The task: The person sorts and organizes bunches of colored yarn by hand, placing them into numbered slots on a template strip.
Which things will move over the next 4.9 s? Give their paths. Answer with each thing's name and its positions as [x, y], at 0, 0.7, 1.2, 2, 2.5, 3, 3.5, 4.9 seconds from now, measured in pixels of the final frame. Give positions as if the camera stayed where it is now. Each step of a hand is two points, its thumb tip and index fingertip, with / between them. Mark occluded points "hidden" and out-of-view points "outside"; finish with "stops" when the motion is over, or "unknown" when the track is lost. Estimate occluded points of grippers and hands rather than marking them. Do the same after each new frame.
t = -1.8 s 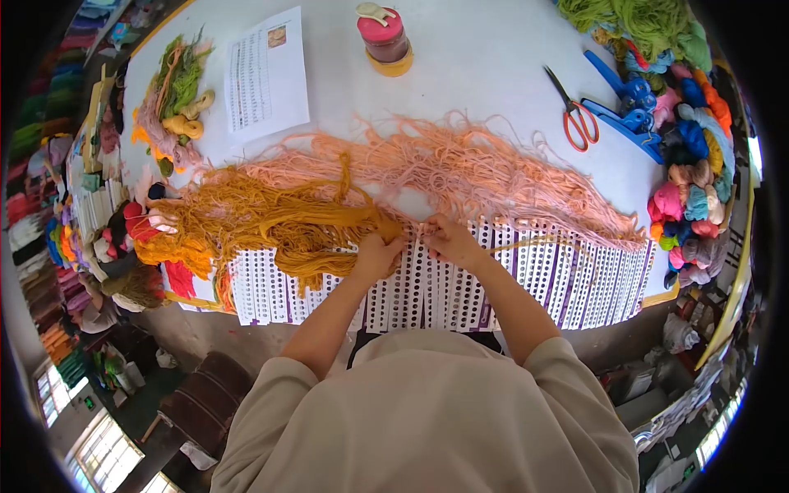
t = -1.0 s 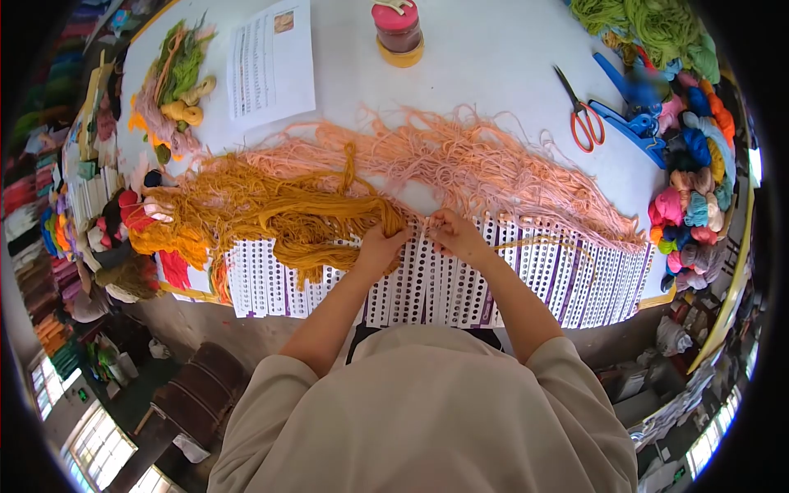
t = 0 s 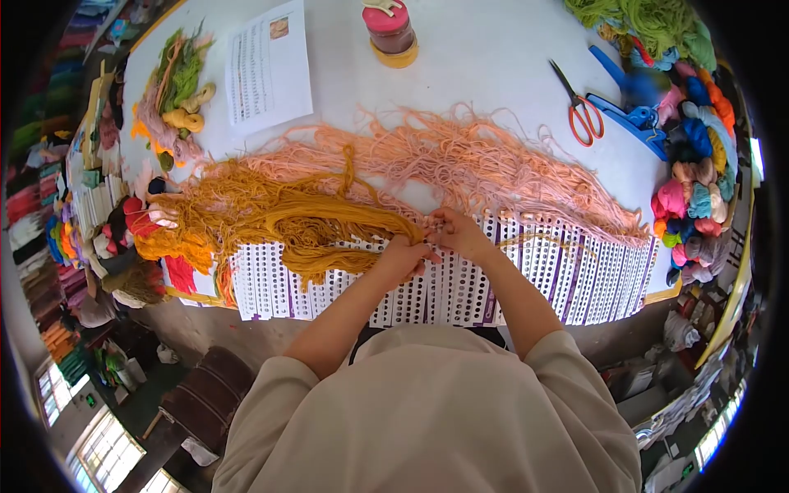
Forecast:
mustard yellow yarn bundle: [364, 227] [261, 252] [302, 334] [286, 368] [278, 373] [275, 377] [272, 376] [334, 233]
left hand: [429, 244]/[438, 241] [218, 242]/[237, 244] [329, 347]/[364, 321] [315, 388]/[345, 372] [310, 396]/[331, 376] [308, 398]/[328, 389] [298, 391]/[330, 386] [407, 241]/[409, 243]
right hand: [432, 238]/[432, 222] [432, 227]/[433, 223] [365, 356]/[365, 348] [341, 389]/[339, 381] [337, 398]/[338, 393] [328, 402]/[326, 391] [334, 398]/[336, 387] [437, 244]/[439, 240]

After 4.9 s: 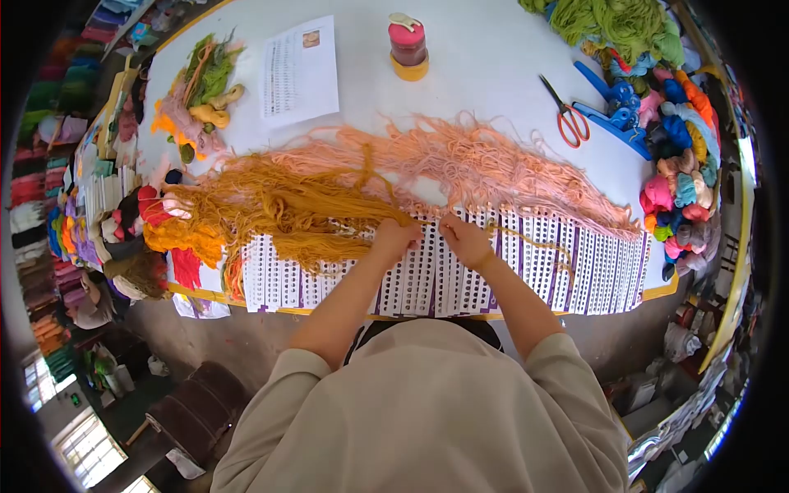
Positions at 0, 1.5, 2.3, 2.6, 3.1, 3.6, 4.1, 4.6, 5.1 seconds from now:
mustard yellow yarn bundle: [351, 218] [375, 217] [273, 216] [329, 262] [281, 303] [279, 325] [301, 331] [335, 313] [270, 242]
left hand: [419, 227]/[420, 230] [434, 233]/[436, 234] [230, 196]/[242, 189] [364, 296]/[380, 259] [296, 306]/[330, 278] [306, 336]/[342, 325] [331, 348]/[363, 332] [381, 334]/[401, 317] [211, 248]/[209, 245]
right hand: [446, 228]/[448, 226] [441, 227]/[442, 215] [442, 220]/[444, 212] [388, 283]/[385, 257] [359, 327]/[358, 314] [349, 353]/[352, 347] [366, 358]/[368, 354] [402, 344]/[401, 341] [647, 276]/[648, 278]

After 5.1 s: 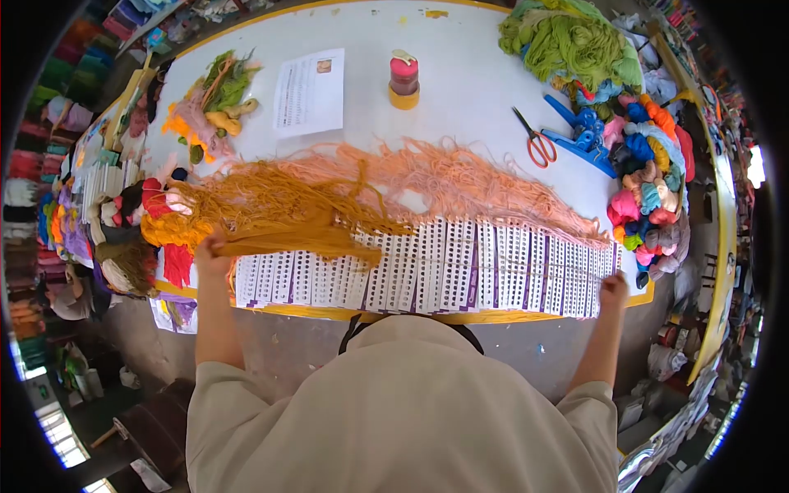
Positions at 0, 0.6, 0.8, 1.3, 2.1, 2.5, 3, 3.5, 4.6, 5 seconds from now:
mustard yellow yarn bundle: [269, 237] [360, 219] [364, 216] [372, 209] [348, 205] [328, 203] [349, 237] [323, 257] [341, 260] [328, 250]
mustard yarn strand: [542, 269] [502, 233] [499, 233] [502, 233] [383, 210] hidden hidden hidden hidden hidden
left hand: [214, 235]/[212, 232] [421, 230]/[419, 233] [426, 228]/[425, 235] [419, 223]/[421, 226] [323, 189]/[325, 194] [345, 206]/[356, 213] [376, 242]/[396, 235] [349, 262]/[373, 258] [374, 275]/[385, 268] [382, 265]/[393, 262]
right hand: [617, 273]/[618, 274] [442, 226]/[441, 225] [435, 227]/[436, 224] [437, 226]/[435, 217] [435, 220]/[435, 220] [430, 230]/[435, 215] [396, 257]/[396, 254] [390, 273]/[388, 273] [393, 286]/[392, 281] [405, 277]/[403, 273]

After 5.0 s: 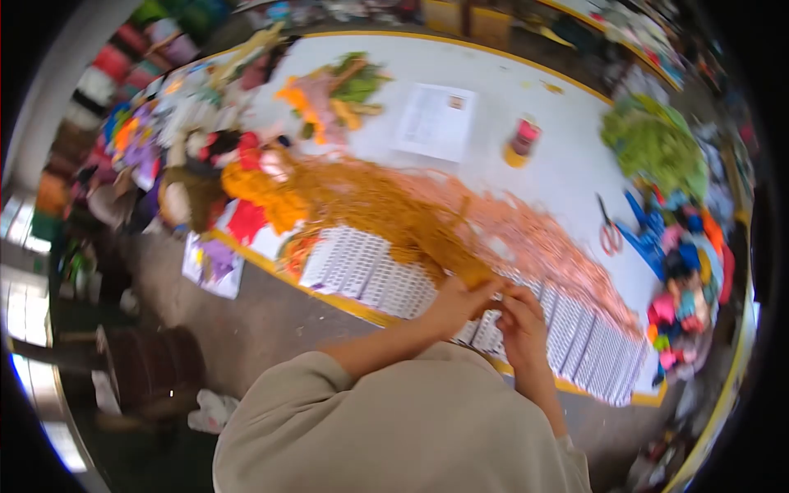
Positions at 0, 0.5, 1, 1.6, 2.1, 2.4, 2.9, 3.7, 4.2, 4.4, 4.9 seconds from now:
mustard yellow yarn bundle: [454, 256] [418, 227] [363, 212] [452, 249] [462, 243] [471, 244] [454, 235] [454, 226] [447, 219] [430, 208] [311, 176]
mustard yarn strand: hidden [519, 267] [484, 346] [554, 299] [550, 307] [553, 301] [486, 266] [480, 274] [480, 272] [474, 268] hidden
left hand: [498, 283]/[504, 284] [437, 219]/[446, 225] [325, 193]/[329, 195] [501, 280]/[500, 287] [492, 267]/[493, 271] [507, 270]/[511, 269] [466, 241]/[466, 246] [454, 212]/[460, 220] [432, 192]/[432, 194] [406, 169]/[411, 172] [254, 121]/[260, 123]
right hand: [510, 299]/[509, 296] [565, 276]/[562, 279] [642, 349]/[642, 346] [510, 281]/[510, 281] [505, 285]/[507, 285] stops

